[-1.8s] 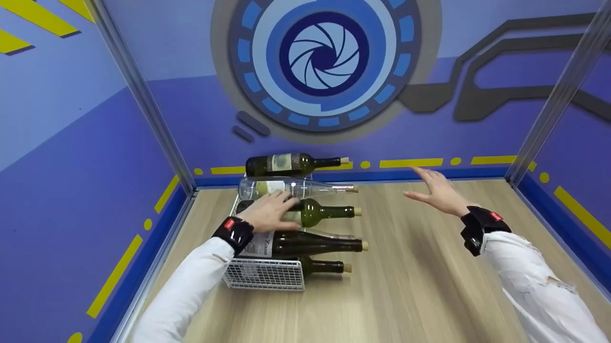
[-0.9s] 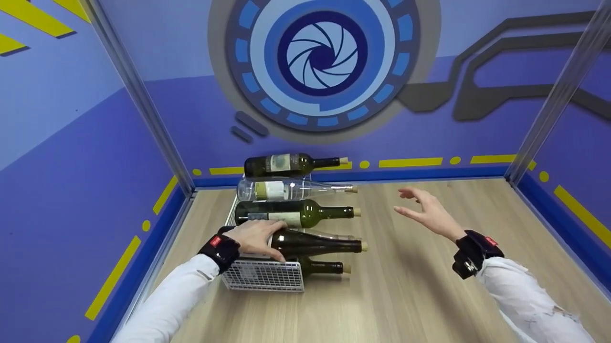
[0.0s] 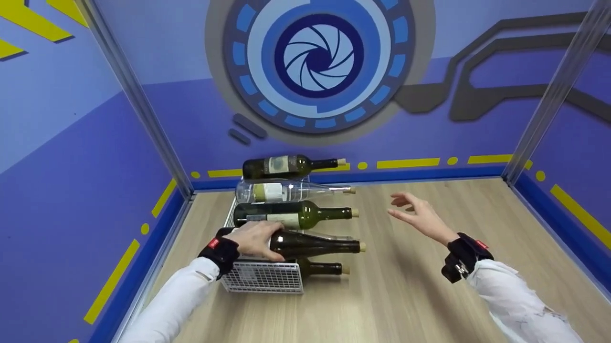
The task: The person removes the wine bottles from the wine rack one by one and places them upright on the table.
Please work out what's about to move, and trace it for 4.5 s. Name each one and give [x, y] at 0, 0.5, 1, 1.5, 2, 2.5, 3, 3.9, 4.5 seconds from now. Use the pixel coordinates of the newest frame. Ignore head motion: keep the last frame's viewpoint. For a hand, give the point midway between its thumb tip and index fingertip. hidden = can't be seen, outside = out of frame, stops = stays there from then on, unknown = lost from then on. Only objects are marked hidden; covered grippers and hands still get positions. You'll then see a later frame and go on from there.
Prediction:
tall dark tapered wine bottle: [290, 244] [294, 228] [323, 195] [358, 175] [373, 173] [384, 191] [390, 204] [400, 214] [411, 217]
left hand: [287, 249] [291, 233] [323, 201] [355, 183] [371, 186] [385, 202] [393, 213] [403, 225] [404, 226]
right hand: [394, 208] [393, 207] [405, 191] [409, 171] [414, 161] [417, 157] [413, 154] [398, 165] [401, 174]

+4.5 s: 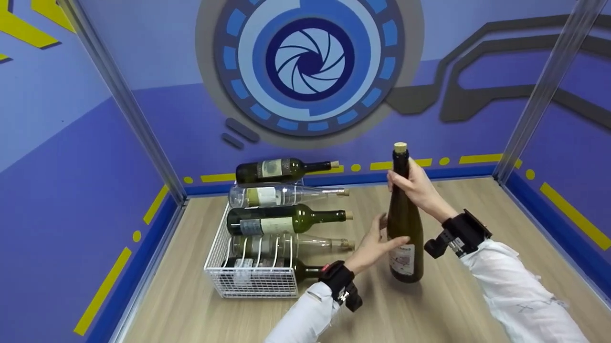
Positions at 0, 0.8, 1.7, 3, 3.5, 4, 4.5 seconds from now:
tall dark tapered wine bottle: [404, 218] [432, 193] [427, 187] [428, 183] stops
left hand: [398, 227] [394, 242] [391, 247] [393, 247] [393, 247] stops
right hand: [393, 175] [430, 154] [433, 151] [432, 145] [432, 145] [448, 135] [433, 126]

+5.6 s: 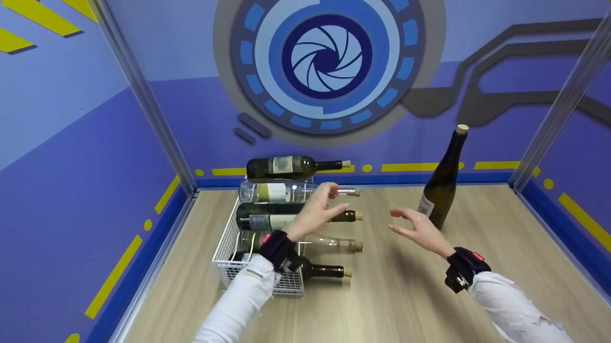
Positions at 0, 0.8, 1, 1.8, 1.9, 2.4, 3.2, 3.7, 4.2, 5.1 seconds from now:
green wine bottle with cream and gray label: [289, 216] [292, 216] [293, 216] [293, 215] [294, 214] [310, 199] [358, 188] [380, 195] [390, 203] [395, 210]
left hand: [348, 202] [290, 216] [289, 218] [290, 221] [290, 221] [308, 207] [354, 199] [377, 207] [391, 214] [398, 223]
right hand: [393, 223] [392, 243] [391, 243] [397, 216] [398, 215] [403, 204] [407, 175] [416, 158] [417, 156] [407, 165]

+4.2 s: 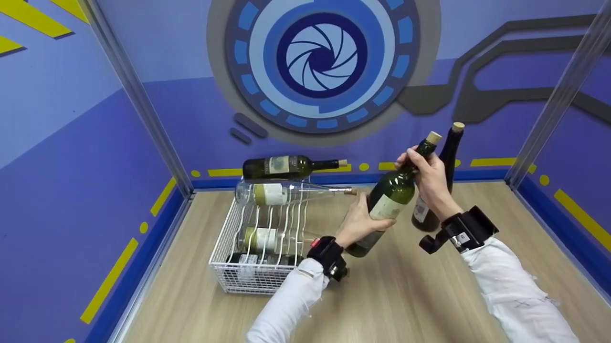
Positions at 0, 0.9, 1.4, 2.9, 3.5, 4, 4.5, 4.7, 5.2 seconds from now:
green wine bottle with cream and gray label: [387, 202] [392, 209] [409, 208] [467, 205] [468, 196] stops
left hand: [388, 213] [395, 222] [384, 220] [361, 224] [360, 225] stops
right hand: [413, 155] [403, 163] [412, 166] [475, 164] [481, 158] [478, 154] [478, 152] [476, 152] [478, 168]

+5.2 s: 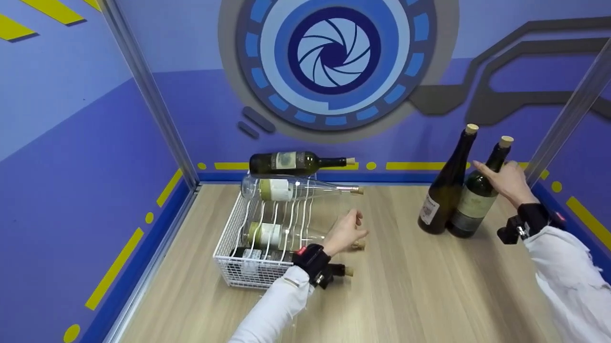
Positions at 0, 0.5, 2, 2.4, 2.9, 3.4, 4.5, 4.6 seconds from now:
clear glass wine bottle: [293, 190] [293, 190] [293, 190] [294, 188] [294, 187] [294, 187] [309, 177] [315, 176]
left hand: [368, 229] [369, 228] [294, 190] [290, 188] [290, 188] [289, 190] [308, 185] [314, 185]
right hand: [490, 172] [477, 198] [390, 251] [386, 254] [380, 254] [382, 255] [390, 249] [391, 247]

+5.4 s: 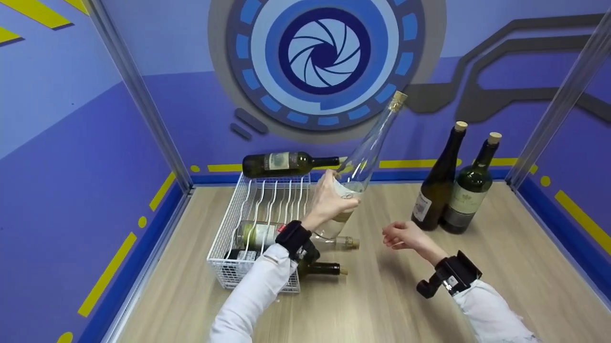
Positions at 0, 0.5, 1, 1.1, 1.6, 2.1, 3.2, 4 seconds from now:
clear glass wine bottle: [352, 177] [362, 183] [366, 195] [367, 199] [372, 207] [378, 212] [385, 216] [396, 216]
left hand: [352, 193] [365, 199] [372, 212] [372, 215] [378, 224] [384, 228] [391, 233] [388, 232]
right hand: [387, 236] [387, 226] [391, 212] [391, 206] [393, 175] [389, 159] [385, 168] [399, 167]

